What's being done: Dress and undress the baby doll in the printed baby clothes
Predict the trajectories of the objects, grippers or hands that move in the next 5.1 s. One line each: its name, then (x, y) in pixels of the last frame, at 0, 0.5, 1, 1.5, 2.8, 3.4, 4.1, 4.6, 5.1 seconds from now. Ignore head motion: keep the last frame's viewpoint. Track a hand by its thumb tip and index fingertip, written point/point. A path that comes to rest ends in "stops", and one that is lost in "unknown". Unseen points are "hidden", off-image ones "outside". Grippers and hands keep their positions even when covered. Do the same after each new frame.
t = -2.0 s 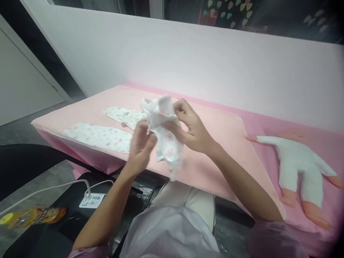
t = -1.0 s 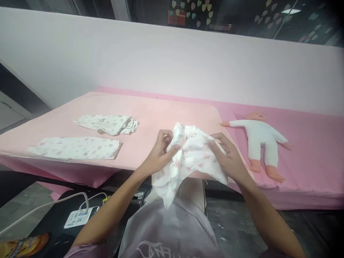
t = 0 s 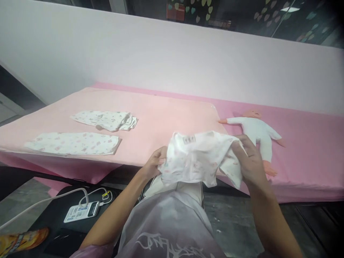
white printed baby shirt: (199, 158) (190, 151) (184, 143) (182, 133) (188, 134) (185, 133) (187, 134) (189, 133) (190, 132)
left hand: (170, 160)/(161, 160) (165, 137)/(159, 138) (153, 124)/(147, 124) (152, 115)/(150, 113) (201, 127)/(202, 121) (193, 125)/(191, 121) (178, 118)/(176, 120) (170, 133)/(165, 131) (172, 139)/(174, 134)
right hand: (230, 142)/(227, 144) (224, 124)/(224, 127) (217, 131)/(223, 134) (214, 126)/(214, 125) (216, 142)/(216, 137) (200, 145)/(196, 137) (188, 137)/(193, 142) stops

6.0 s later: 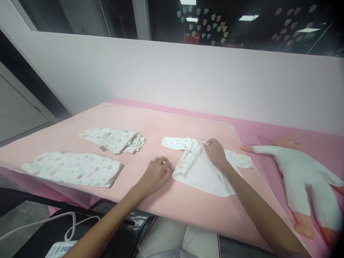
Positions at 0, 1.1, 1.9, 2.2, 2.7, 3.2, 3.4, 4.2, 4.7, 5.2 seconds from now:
left hand: (167, 168)/(170, 169) (173, 139)/(174, 138) (194, 138)/(192, 138) (195, 146)/(196, 139) (184, 164)/(190, 154) (182, 165)/(188, 154) (184, 172)/(187, 153) (200, 183)/(195, 176) (182, 165)/(180, 167) (170, 186)/(176, 170)
right hand: (203, 144)/(205, 145) (198, 164)/(199, 166) (225, 151)/(226, 147) (219, 152)/(218, 145) (213, 157)/(210, 153) (194, 171)/(199, 177) (199, 173)/(204, 179) (198, 150)/(202, 152) (193, 143)/(194, 147) (179, 160)/(176, 150)

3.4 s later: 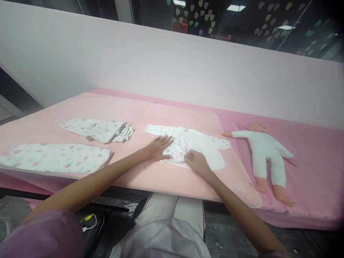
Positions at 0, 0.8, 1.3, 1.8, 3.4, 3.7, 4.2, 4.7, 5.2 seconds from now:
white printed baby shirt: (188, 146) (188, 148) (188, 148) (185, 147) (185, 148) (185, 148) (185, 148) (177, 150) (178, 148)
baby doll with white body: (265, 149) (265, 149) (265, 149) (265, 149) (266, 149) (247, 133) (196, 140) (195, 143) (199, 141)
left hand: (172, 156)/(175, 140) (186, 163)/(182, 159) (170, 150)/(169, 152) (160, 167)/(164, 154) (237, 134)/(236, 131) (217, 119)/(213, 117) (173, 129)/(170, 127) (181, 142)/(177, 144) (174, 137)/(170, 137)
right hand: (185, 156)/(190, 160) (185, 137)/(189, 139) (181, 131)/(182, 135) (168, 145)/(164, 137) unknown

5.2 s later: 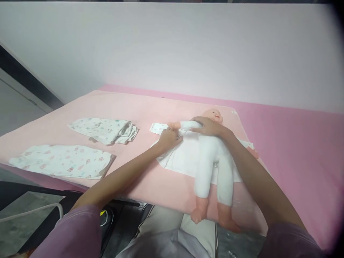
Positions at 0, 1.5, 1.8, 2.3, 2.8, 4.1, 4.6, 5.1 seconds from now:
white printed baby shirt: (187, 150) (189, 147) (206, 148) (196, 143) (198, 144) (203, 141) (196, 140) (192, 140)
baby doll with white body: (214, 149) (210, 147) (188, 139) (195, 141) (196, 141) (192, 140) (197, 143) (193, 141)
left hand: (181, 137)/(177, 138) (179, 124)/(180, 128) (180, 118)/(180, 125) (194, 122)/(194, 115) (223, 130)/(219, 127) (220, 126)/(211, 127) (198, 122)/(208, 120) (159, 134)/(161, 125)
right hand: (191, 129)/(190, 126) (225, 137)/(224, 130) (206, 125)/(207, 120) (213, 141)/(212, 137) (214, 142)/(217, 141) (232, 130)/(238, 134) (210, 127)/(212, 131) (223, 145)/(221, 137)

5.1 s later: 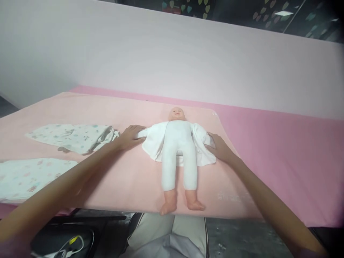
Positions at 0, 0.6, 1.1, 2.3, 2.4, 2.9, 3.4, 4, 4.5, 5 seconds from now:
left hand: (144, 138)/(146, 130) (148, 138)/(143, 133) (167, 128)/(165, 130) (179, 122)/(180, 118) (178, 122)/(180, 117) (177, 130)/(179, 120) (159, 154)/(157, 150) (137, 133)/(136, 130) (133, 125)/(132, 129) (132, 125)/(130, 124)
right hand: (206, 144)/(204, 137) (206, 149)/(211, 146) (196, 127)/(200, 131) (186, 116)/(186, 117) (184, 115)/(184, 116) (187, 126)/(182, 119) (195, 160)/(196, 155) (209, 141)/(207, 139) (214, 132)/(216, 134) (215, 131)/(217, 129)

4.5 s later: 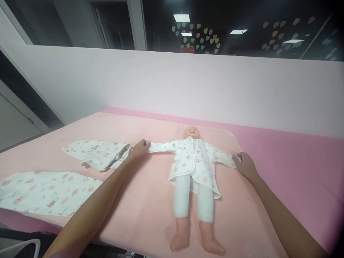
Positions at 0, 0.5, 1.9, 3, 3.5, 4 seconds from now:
left hand: (149, 143)/(148, 147) (149, 143)/(147, 142) (188, 140)/(187, 142) (188, 142)/(192, 138) (188, 152)/(194, 141) (170, 176)/(171, 168)
right hand: (234, 156)/(236, 158) (235, 155)/(237, 153) (202, 138)/(203, 144) (187, 143)/(191, 147) (184, 170)/(188, 175) (215, 195)/(213, 181)

